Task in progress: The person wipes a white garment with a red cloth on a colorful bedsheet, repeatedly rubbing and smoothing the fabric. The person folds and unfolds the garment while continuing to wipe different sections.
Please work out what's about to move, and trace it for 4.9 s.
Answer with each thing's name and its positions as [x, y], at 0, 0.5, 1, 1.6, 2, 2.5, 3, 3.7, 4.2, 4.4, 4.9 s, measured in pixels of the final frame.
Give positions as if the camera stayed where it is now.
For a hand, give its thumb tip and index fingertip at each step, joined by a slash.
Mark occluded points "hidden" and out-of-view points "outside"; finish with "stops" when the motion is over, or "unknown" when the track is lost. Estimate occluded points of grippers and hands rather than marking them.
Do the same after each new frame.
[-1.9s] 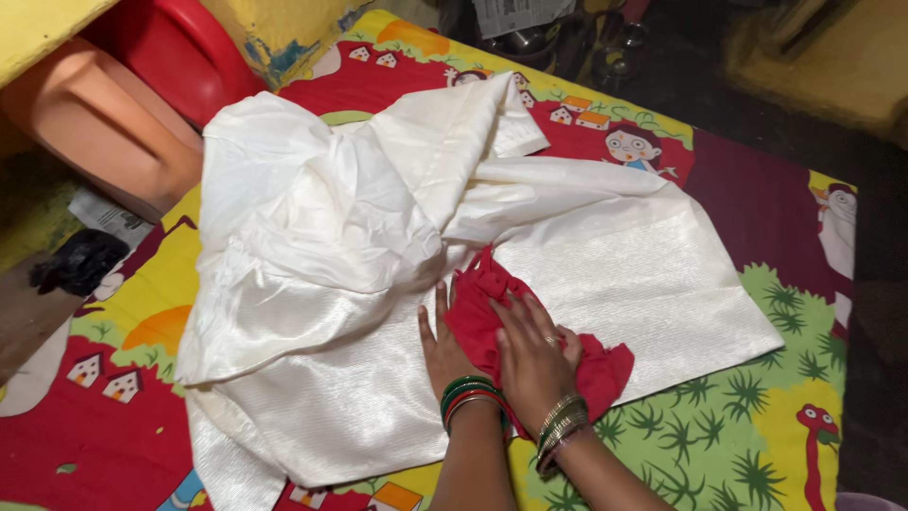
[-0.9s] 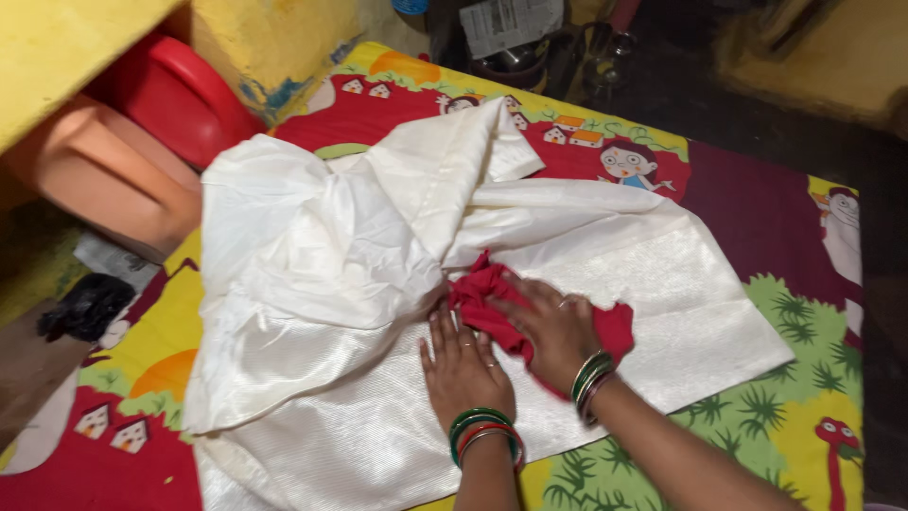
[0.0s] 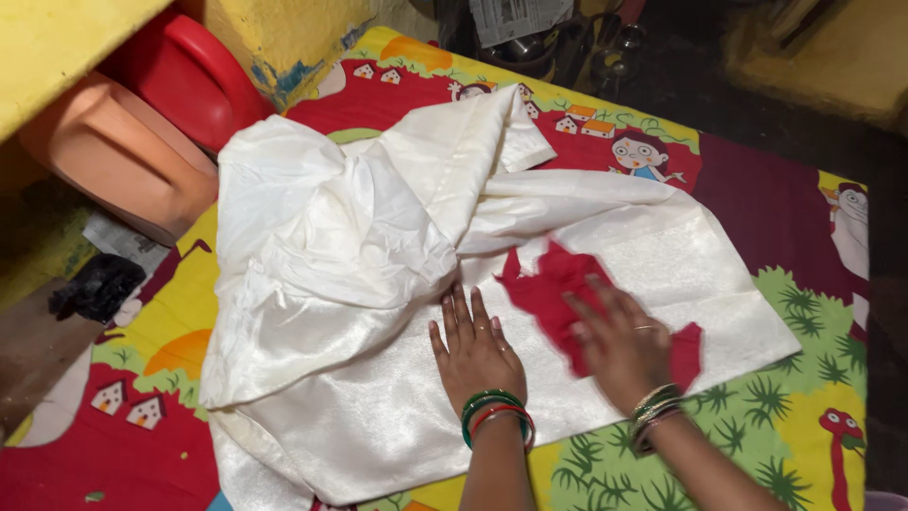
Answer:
red cloth: [575, 305] [676, 276] [664, 248] [770, 264] [770, 264] [770, 264] [770, 264] [770, 264] [770, 264] [770, 264] [783, 238]
white satin garment: [440, 291] [440, 291] [440, 291] [440, 291] [450, 287] [459, 299] [513, 280] [461, 293] [530, 305] [545, 299] [545, 299]
left hand: [493, 324]/[471, 288] [494, 319]/[472, 287] [497, 321]/[478, 288] [491, 330]/[482, 299] [301, 381]/[173, 402] [431, 385]/[423, 362] [300, 333]/[244, 323] [156, 191]/[166, 201] [481, 333]/[483, 273] [494, 346]/[486, 290] [604, 321]/[577, 289]
right hand: [582, 331]/[572, 294] [683, 281]/[677, 268] [671, 281]/[656, 244] [635, 351]/[634, 311] [494, 419]/[488, 384] [403, 348]/[440, 316] [766, 317]/[771, 299] [715, 255]/[687, 260] [723, 326]/[758, 284] [660, 327]/[664, 285] [800, 253]/[811, 252]

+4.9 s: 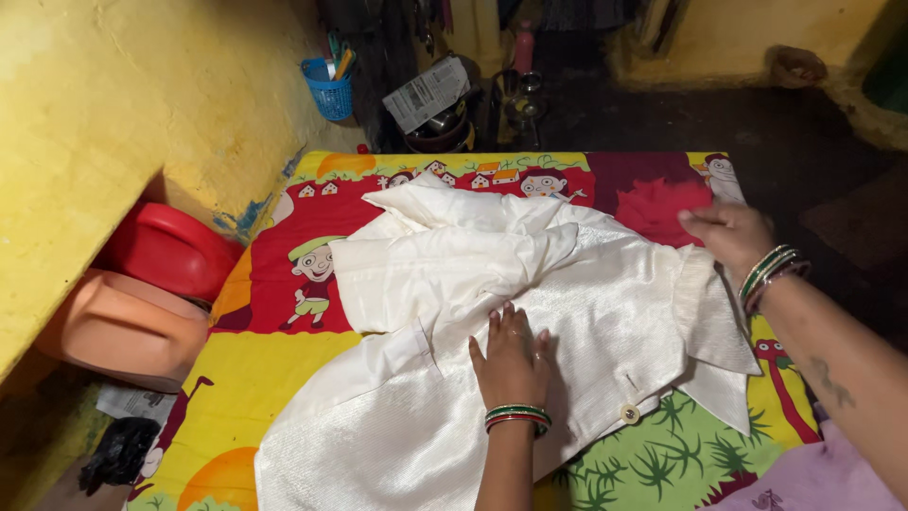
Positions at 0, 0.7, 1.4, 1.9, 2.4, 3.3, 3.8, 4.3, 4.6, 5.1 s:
red cloth: [667, 210] [572, 300] [534, 328] [640, 297] [472, 354] [475, 374] [580, 346] [456, 411] [450, 414] [386, 379]
left hand: [542, 328]/[517, 308] [565, 314]/[566, 262] [553, 347]/[527, 300] [635, 300]/[619, 259] [487, 362]/[465, 355] [487, 393]/[479, 375] [616, 360]/[599, 301] [470, 425]/[448, 401] [470, 423]/[457, 403] [365, 403]/[335, 369]
right hand: [678, 219]/[690, 214] [643, 323]/[623, 271] [645, 308]/[641, 265] [651, 321]/[647, 273] [638, 302]/[635, 261] [646, 290]/[638, 259] [645, 294]/[638, 263] [639, 306]/[634, 268] [488, 354]/[461, 317] [509, 302]/[508, 259]

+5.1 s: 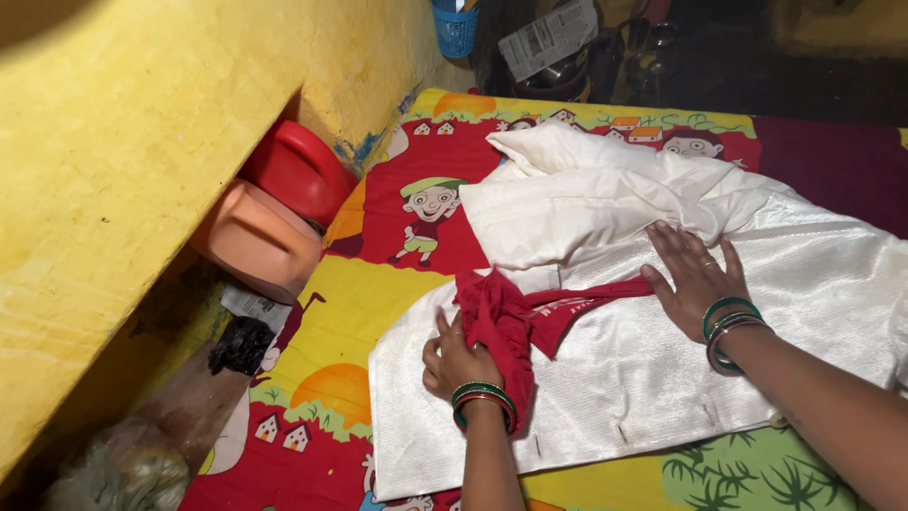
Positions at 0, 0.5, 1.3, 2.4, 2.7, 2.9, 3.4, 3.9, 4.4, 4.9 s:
red cloth: [504, 326] [516, 313] [507, 315] [470, 326] [426, 332] [572, 359] [392, 347] [496, 304] [418, 326] [656, 284]
left hand: [481, 344]/[456, 306] [553, 328]/[558, 279] [558, 315]/[545, 268] [491, 366]/[479, 329] [447, 359]/[450, 356] [632, 426]/[619, 385] [402, 382]/[373, 365] [563, 329]/[549, 289] [409, 299]/[400, 304] [693, 296]/[671, 248]
right hand: [645, 272]/[651, 227] [643, 282]/[655, 239] [634, 287]/[650, 242] [636, 288]/[654, 242] [634, 288]/[652, 243] [634, 290]/[652, 245] [634, 288]/[651, 244] [633, 288]/[651, 242] [636, 287]/[655, 241] [648, 297]/[656, 250]

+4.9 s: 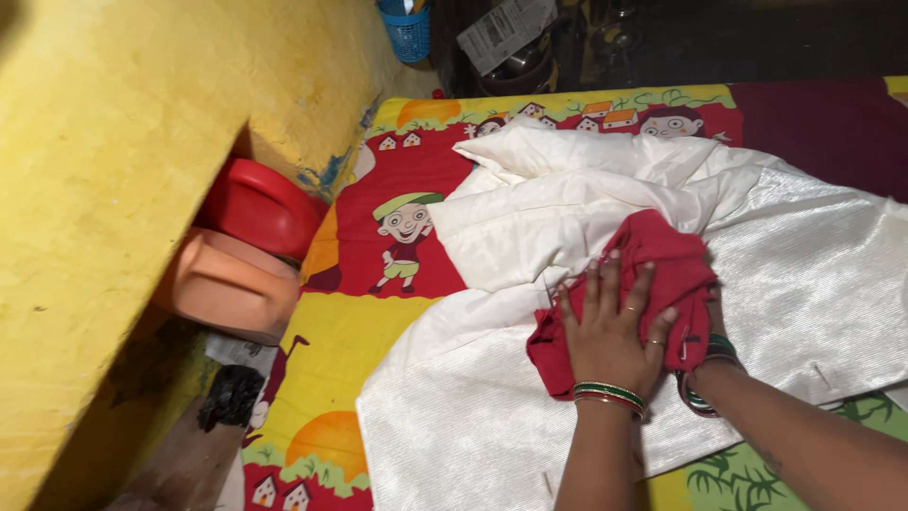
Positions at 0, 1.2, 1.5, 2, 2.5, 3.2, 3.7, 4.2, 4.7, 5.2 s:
red cloth: [631, 298] [364, 389] [427, 362] [368, 407] [415, 405] [453, 394] [471, 395] [481, 385] [480, 405] [487, 398]
white satin garment: [638, 291] [638, 291] [638, 291] [638, 291] [638, 291] [638, 291] [642, 297] [702, 283] [717, 285] [710, 301]
left hand: [671, 307]/[642, 257] [404, 380]/[384, 364] [465, 367]/[445, 349] [396, 412]/[366, 389] [437, 404]/[404, 376] [473, 446]/[438, 384] [482, 422]/[446, 391] [498, 416]/[454, 391] [564, 409]/[559, 368] [520, 272]/[515, 296]
right hand: [627, 307]/[628, 255] [629, 288]/[630, 240] [621, 291]/[622, 242] [619, 298]/[621, 247] [614, 299]/[612, 252] [611, 351]/[603, 314] [642, 434]/[616, 416] outside/[906, 194] [666, 332]/[655, 311] [690, 295]/[702, 205]

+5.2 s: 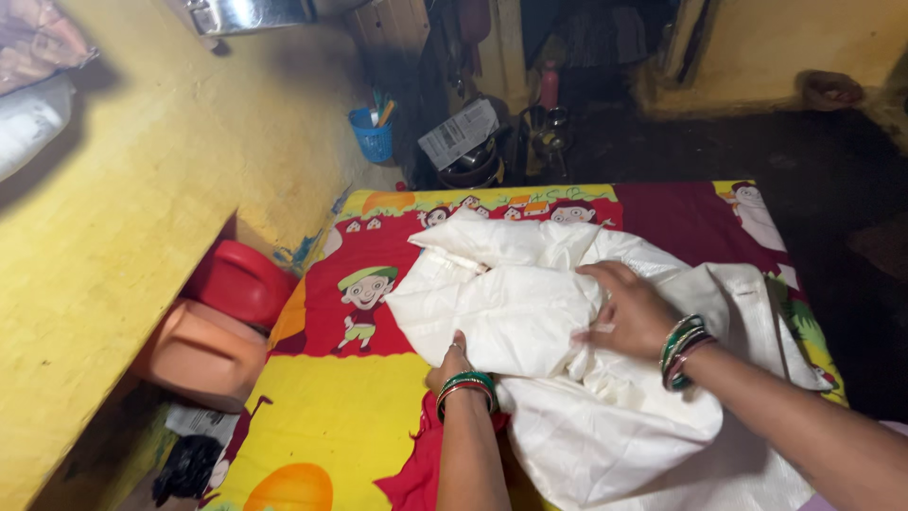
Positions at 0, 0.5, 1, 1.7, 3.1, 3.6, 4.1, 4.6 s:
white satin garment: [603, 348] [631, 333] [630, 335] [550, 307] [551, 328] [546, 345] [544, 344] [526, 317]
left hand: [456, 332]/[455, 354] [566, 294]/[540, 248] [597, 285]/[561, 280] [338, 258]/[310, 285] [455, 451]/[443, 452] [346, 310]/[328, 277] [378, 327]/[366, 341] [423, 380]/[380, 350]
right hand: [570, 341]/[577, 272] [705, 303]/[692, 319] [705, 306]/[687, 303] [709, 188]/[703, 184] [649, 452]/[605, 433] [560, 221]/[547, 215] [605, 278]/[618, 252] [561, 334]/[556, 293]

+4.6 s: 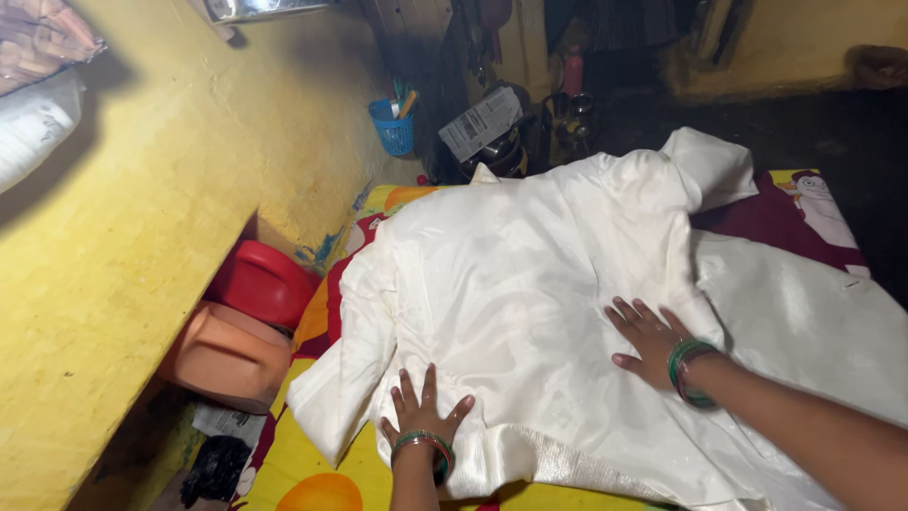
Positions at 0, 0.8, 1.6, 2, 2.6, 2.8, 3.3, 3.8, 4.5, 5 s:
red cloth: [480, 478] [480, 478] [610, 383] [585, 387] [618, 391] [697, 395] [487, 399] [622, 338] [559, 352] [592, 290]
left hand: [465, 394]/[419, 360] [358, 481]/[361, 479] [422, 474]/[423, 433] [545, 455]/[508, 409] [704, 435]/[643, 373] [791, 438]/[779, 380] [530, 414]/[515, 382] [652, 348]/[644, 313] [583, 350]/[564, 317] [611, 282]/[601, 253]
right hand: [615, 347]/[608, 301] outside [589, 367]/[595, 334] [566, 457]/[565, 403] [720, 386]/[698, 339] [730, 400]/[714, 362] [738, 385]/[718, 339] [736, 382]/[719, 342] [651, 276]/[639, 239] [646, 275]/[655, 240]

